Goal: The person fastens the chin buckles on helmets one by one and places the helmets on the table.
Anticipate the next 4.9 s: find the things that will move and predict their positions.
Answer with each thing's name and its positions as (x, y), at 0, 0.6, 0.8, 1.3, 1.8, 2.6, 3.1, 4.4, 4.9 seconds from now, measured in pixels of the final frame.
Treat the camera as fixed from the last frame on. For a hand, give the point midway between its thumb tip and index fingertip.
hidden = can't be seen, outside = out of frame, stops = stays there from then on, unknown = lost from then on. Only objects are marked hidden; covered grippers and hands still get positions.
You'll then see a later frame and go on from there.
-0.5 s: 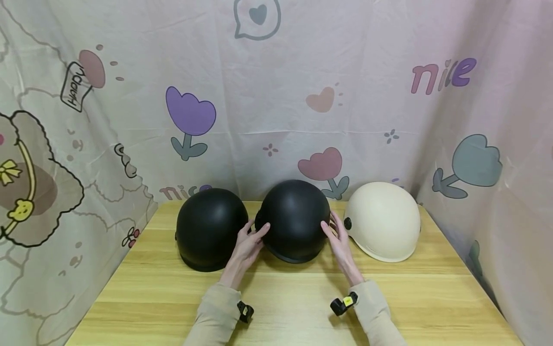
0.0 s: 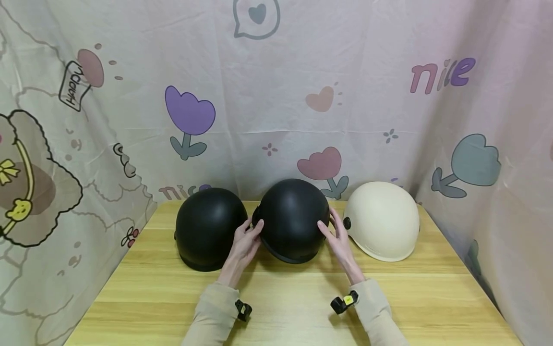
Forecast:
left hand: (255, 218) (250, 212) (249, 211) (249, 207) (251, 204) (254, 200) (257, 199) (269, 198) (274, 197)

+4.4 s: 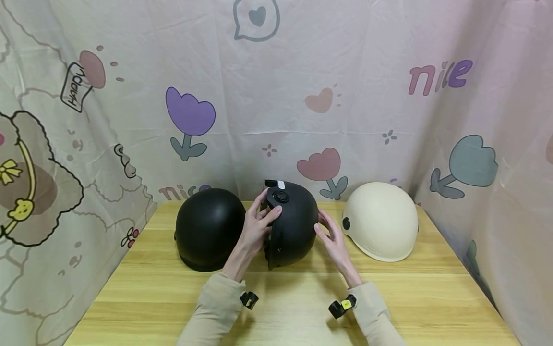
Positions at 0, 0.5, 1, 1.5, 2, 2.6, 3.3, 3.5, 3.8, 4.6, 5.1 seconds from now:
left hand: (269, 198) (274, 197) (277, 201) (268, 202) (263, 211) (260, 229) (255, 229) (253, 227) (251, 226) (248, 221) (246, 220)
right hand: (312, 218) (314, 219) (316, 218) (317, 218) (318, 218) (320, 219) (324, 218) (324, 219) (324, 219) (326, 224) (326, 225)

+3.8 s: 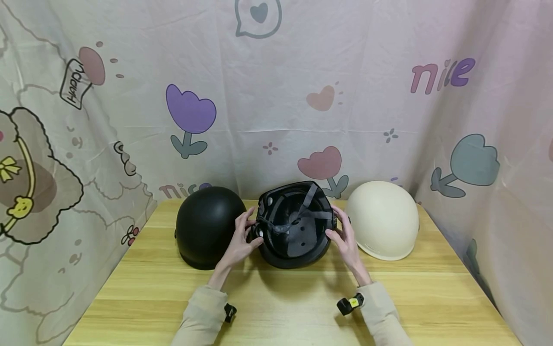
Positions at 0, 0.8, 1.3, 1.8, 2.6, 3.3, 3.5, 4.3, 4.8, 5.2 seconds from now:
right hand: (325, 218) (328, 222) (327, 224) (328, 221) (307, 214) (280, 218) (276, 220) (267, 221) (274, 212) (292, 205)

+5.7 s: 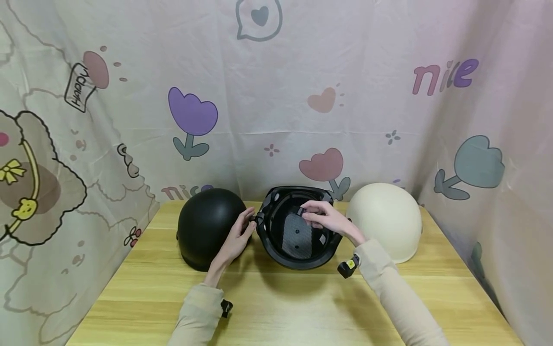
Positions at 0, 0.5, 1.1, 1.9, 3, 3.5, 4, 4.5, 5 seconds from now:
left hand: (248, 215) (247, 219) (244, 218) (236, 213) (262, 209) (276, 209) (281, 220) (279, 217) (280, 225)
right hand: (296, 216) (297, 217) (303, 211) (316, 210) (306, 216) (305, 216) (305, 215) (303, 218) (301, 223)

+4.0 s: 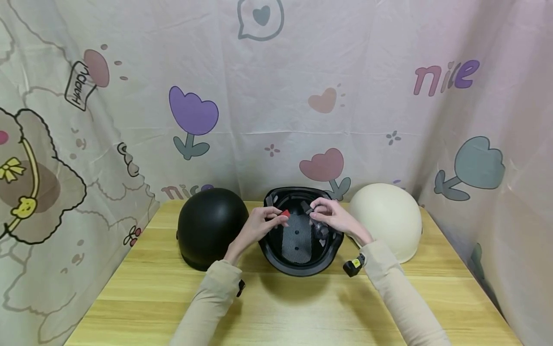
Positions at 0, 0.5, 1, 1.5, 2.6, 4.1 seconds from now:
left hand: (282, 220) (279, 217) (280, 225) (281, 227) (283, 232) (282, 221)
right hand: (306, 215) (304, 218) (302, 223) (300, 223) (296, 229) (302, 225)

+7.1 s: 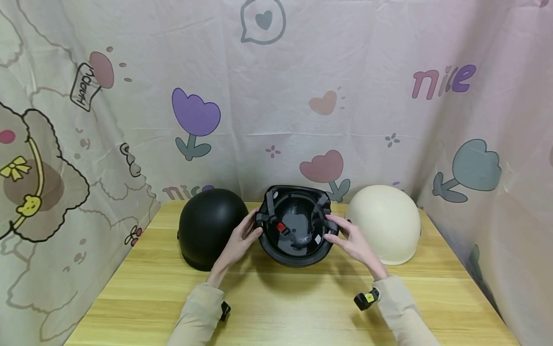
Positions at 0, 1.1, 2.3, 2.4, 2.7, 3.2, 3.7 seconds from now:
right hand: (322, 227) (316, 229) (315, 232) (315, 232) (315, 233) stops

